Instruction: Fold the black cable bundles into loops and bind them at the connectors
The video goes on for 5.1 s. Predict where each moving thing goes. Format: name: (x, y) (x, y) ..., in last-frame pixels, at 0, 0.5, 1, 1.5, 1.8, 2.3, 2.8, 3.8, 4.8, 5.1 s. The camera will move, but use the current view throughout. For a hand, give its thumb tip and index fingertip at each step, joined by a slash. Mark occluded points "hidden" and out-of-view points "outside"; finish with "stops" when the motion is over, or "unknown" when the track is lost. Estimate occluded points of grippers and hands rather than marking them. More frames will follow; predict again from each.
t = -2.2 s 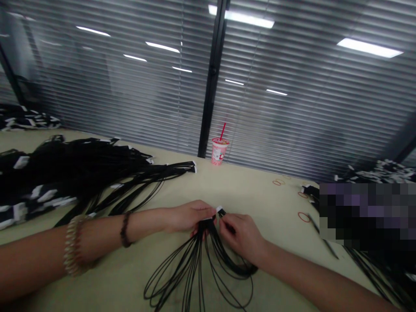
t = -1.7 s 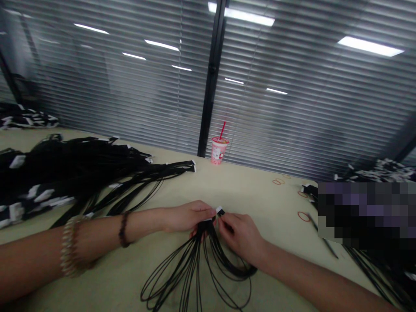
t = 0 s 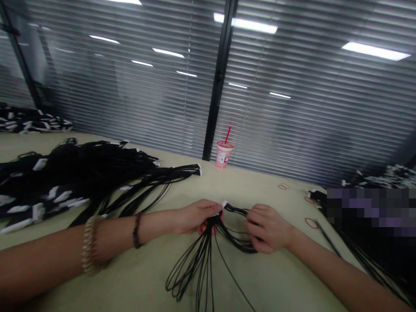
left hand: (223, 206)/(222, 219) (224, 205)/(222, 219) (225, 208)/(224, 224) (224, 207)/(223, 224) (223, 205)/(221, 220) (222, 207)/(220, 222) (223, 208)/(220, 223) (228, 212)/(224, 228) (223, 199)/(224, 215) (223, 198)/(226, 213)
right hand: (251, 237)/(247, 231) (228, 265)/(215, 256) (274, 184)/(268, 182) (258, 195)/(256, 198) (237, 237)/(238, 243) (233, 236)/(236, 242) (234, 236)/(236, 241) (231, 227)/(230, 226) (230, 246)/(227, 247) (221, 235)/(224, 251)

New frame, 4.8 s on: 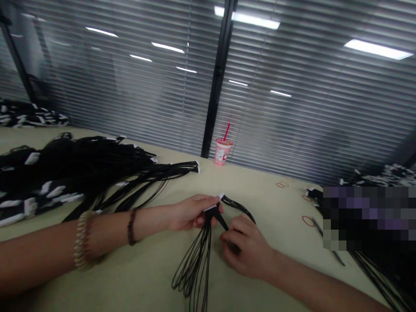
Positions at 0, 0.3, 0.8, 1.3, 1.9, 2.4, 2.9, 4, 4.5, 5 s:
left hand: (220, 196)/(221, 211) (220, 195)/(223, 210) (220, 197)/(222, 212) (221, 201)/(222, 217) (222, 206)/(222, 221) (221, 203)/(221, 221) (221, 203)/(220, 221) (221, 204)/(219, 222) (223, 209)/(218, 226) (222, 206)/(220, 223)
right hand: (226, 243)/(223, 243) (217, 231)/(219, 248) (217, 230)/(219, 243) (216, 244)/(216, 250) (252, 210)/(244, 209) (341, 144)/(339, 140) (227, 229)/(230, 241) (226, 222)/(227, 233) (224, 221)/(227, 234) (226, 221)/(224, 221)

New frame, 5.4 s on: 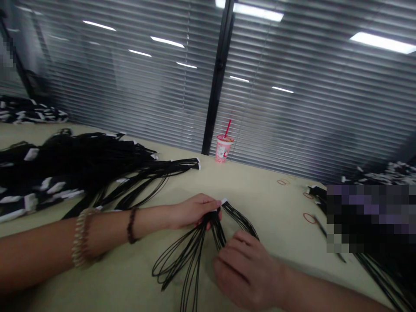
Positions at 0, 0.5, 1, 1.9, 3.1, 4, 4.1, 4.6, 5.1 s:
left hand: (223, 201)/(221, 218) (226, 203)/(221, 220) (227, 207)/(221, 225) (229, 210)/(221, 229) (225, 202)/(223, 221) (225, 204)/(220, 217) (226, 207)/(219, 220) (225, 207)/(220, 223) (224, 207)/(218, 223)
right hand: (224, 266)/(222, 264) (218, 238)/(210, 229) (215, 248)/(208, 244) (221, 251)/(215, 249) (254, 191)/(249, 195) (231, 228)/(234, 235) (228, 224)/(231, 232) (228, 218)/(226, 228) (226, 220)/(228, 229)

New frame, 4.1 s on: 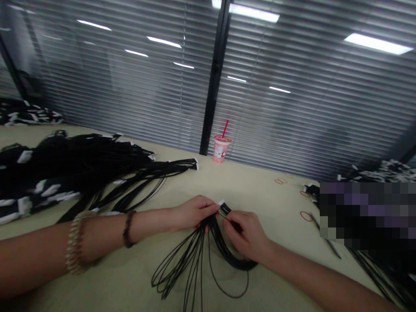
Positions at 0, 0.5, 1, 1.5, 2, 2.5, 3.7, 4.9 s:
black cable bundle with white connectors: (208, 232) (208, 234) (207, 235) (209, 228) (216, 183) (219, 208) (219, 211) (220, 203)
left hand: (223, 207)/(217, 220) (222, 207)/(218, 223) (222, 207)/(215, 223) (221, 201)/(217, 219) (231, 165)/(226, 181) (233, 189)/(227, 202) (234, 192)/(227, 206) (230, 182)/(231, 197)
right hand: (226, 224)/(229, 232) (225, 218)/(224, 228) (223, 219)/(225, 228) (224, 215)/(225, 224) (232, 178)/(230, 183) (234, 199)/(234, 204) (234, 198)/(232, 203) (227, 224)/(227, 224)

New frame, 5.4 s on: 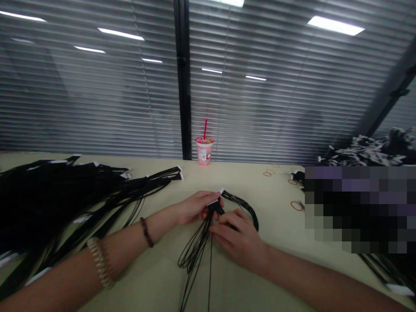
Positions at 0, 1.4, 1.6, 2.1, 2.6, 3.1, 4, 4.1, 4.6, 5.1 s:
black cable bundle with white connectors: (213, 218) (210, 224) (209, 223) (209, 224) (210, 224) (210, 225) (210, 226) (211, 225) (211, 222) (212, 221)
left hand: (220, 193)/(223, 207) (222, 196)/(219, 210) (221, 198)/(218, 211) (220, 199)/(218, 212) (221, 200)/(219, 213) (221, 200)/(219, 213) (223, 204)/(219, 217) (224, 201)/(220, 215) (222, 198)/(220, 212) (221, 197)/(220, 213)
right hand: (217, 232)/(211, 230) (232, 205)/(232, 215) (226, 216)/(228, 226) (226, 215)/(227, 223) (225, 213)/(226, 221) (225, 214)/(228, 223) (226, 214)/(225, 222) (225, 214)/(225, 217) (214, 255)/(215, 251) (220, 239)/(216, 236)

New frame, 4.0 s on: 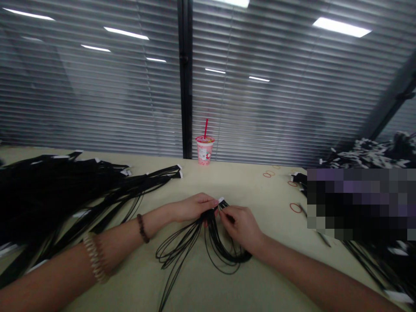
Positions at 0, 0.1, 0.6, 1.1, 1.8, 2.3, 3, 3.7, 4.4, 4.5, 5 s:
black cable bundle with white connectors: (207, 224) (209, 224) (208, 221) (209, 220) (210, 224) (211, 226) (216, 227) (211, 223) stops
right hand: (223, 213)/(223, 222) (223, 213)/(223, 216) (210, 253)/(211, 250) (217, 238)/(213, 235) (216, 226)/(212, 222) (218, 226)/(213, 227) (231, 207)/(225, 204) (277, 157)/(272, 156) (226, 220)/(229, 229) (226, 220)/(228, 228) (230, 216)/(231, 224)

